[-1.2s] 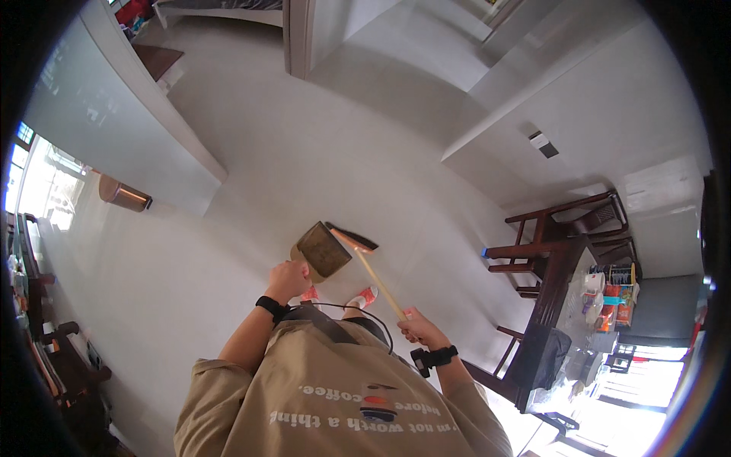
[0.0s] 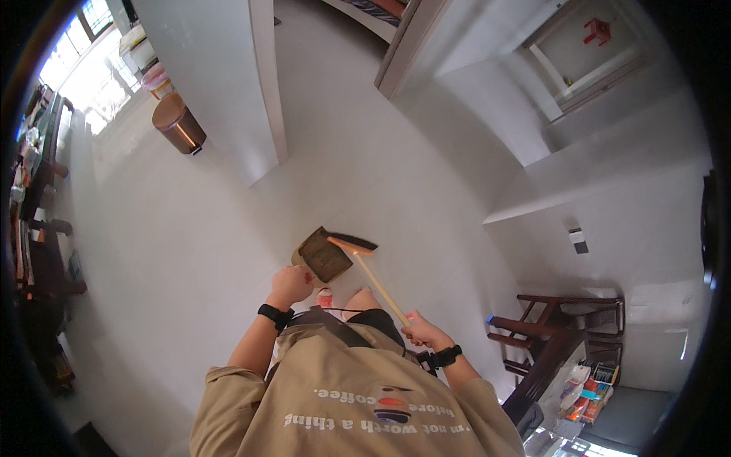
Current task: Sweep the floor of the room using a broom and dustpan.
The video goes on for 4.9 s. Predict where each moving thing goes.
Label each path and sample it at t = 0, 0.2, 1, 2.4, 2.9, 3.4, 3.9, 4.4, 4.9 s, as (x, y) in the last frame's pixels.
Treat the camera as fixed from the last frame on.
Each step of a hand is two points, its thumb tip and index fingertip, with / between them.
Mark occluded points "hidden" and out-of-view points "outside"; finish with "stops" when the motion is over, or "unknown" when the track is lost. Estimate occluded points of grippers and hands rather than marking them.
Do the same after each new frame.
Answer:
orange broom with wooden handle: (358, 255) (354, 249) (369, 194) (280, 235) (259, 181) (262, 263) (319, 244) (369, 274) (337, 342)
tan long-handled dustpan: (321, 256) (318, 252) (308, 237) (237, 255) (221, 266) (231, 268) (244, 279) (256, 297) (261, 312)
left hand: (305, 283)/(307, 280) (297, 291)/(301, 286) (284, 292)/(286, 288) (229, 293)/(232, 288) (205, 313)/(207, 308) (200, 299)/(202, 295) (191, 310)/(192, 307) (190, 311)/(192, 308) (195, 328)/(197, 324)
right hand: (406, 328)/(408, 318) (430, 312)/(429, 304) (405, 279)/(406, 265) (345, 288)/(348, 279) (287, 247)/(293, 236) (310, 340)/(315, 326) (337, 324)/(342, 317) (339, 342)/(354, 329) (356, 408)/(360, 397)

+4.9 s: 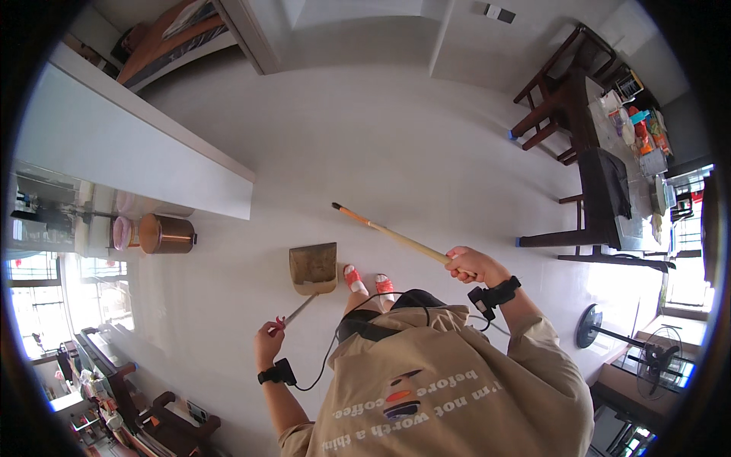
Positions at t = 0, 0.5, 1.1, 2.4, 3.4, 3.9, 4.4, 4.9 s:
orange broom with wooden handle: (375, 226) (387, 184) (373, 286) (421, 333) (470, 310) (473, 306) (477, 300) (407, 310)
tan long-handled dustpan: (313, 270) (344, 289) (347, 299) (369, 320) (371, 412) (371, 412) (365, 342) (325, 362)
left hand: (281, 333)/(281, 328) (301, 349)/(301, 345) (308, 344)/(303, 334) (309, 340)/(312, 334) outside (310, 378)/(300, 369) (317, 340)/(304, 339) (304, 377)/(301, 377)
right hand: (445, 265)/(443, 256) (394, 238)/(394, 232) (419, 326)/(419, 322) (420, 387)/(423, 379) (465, 353)/(468, 356) (452, 353)/(458, 354) (466, 349)/(467, 351) (445, 349)/(448, 351)

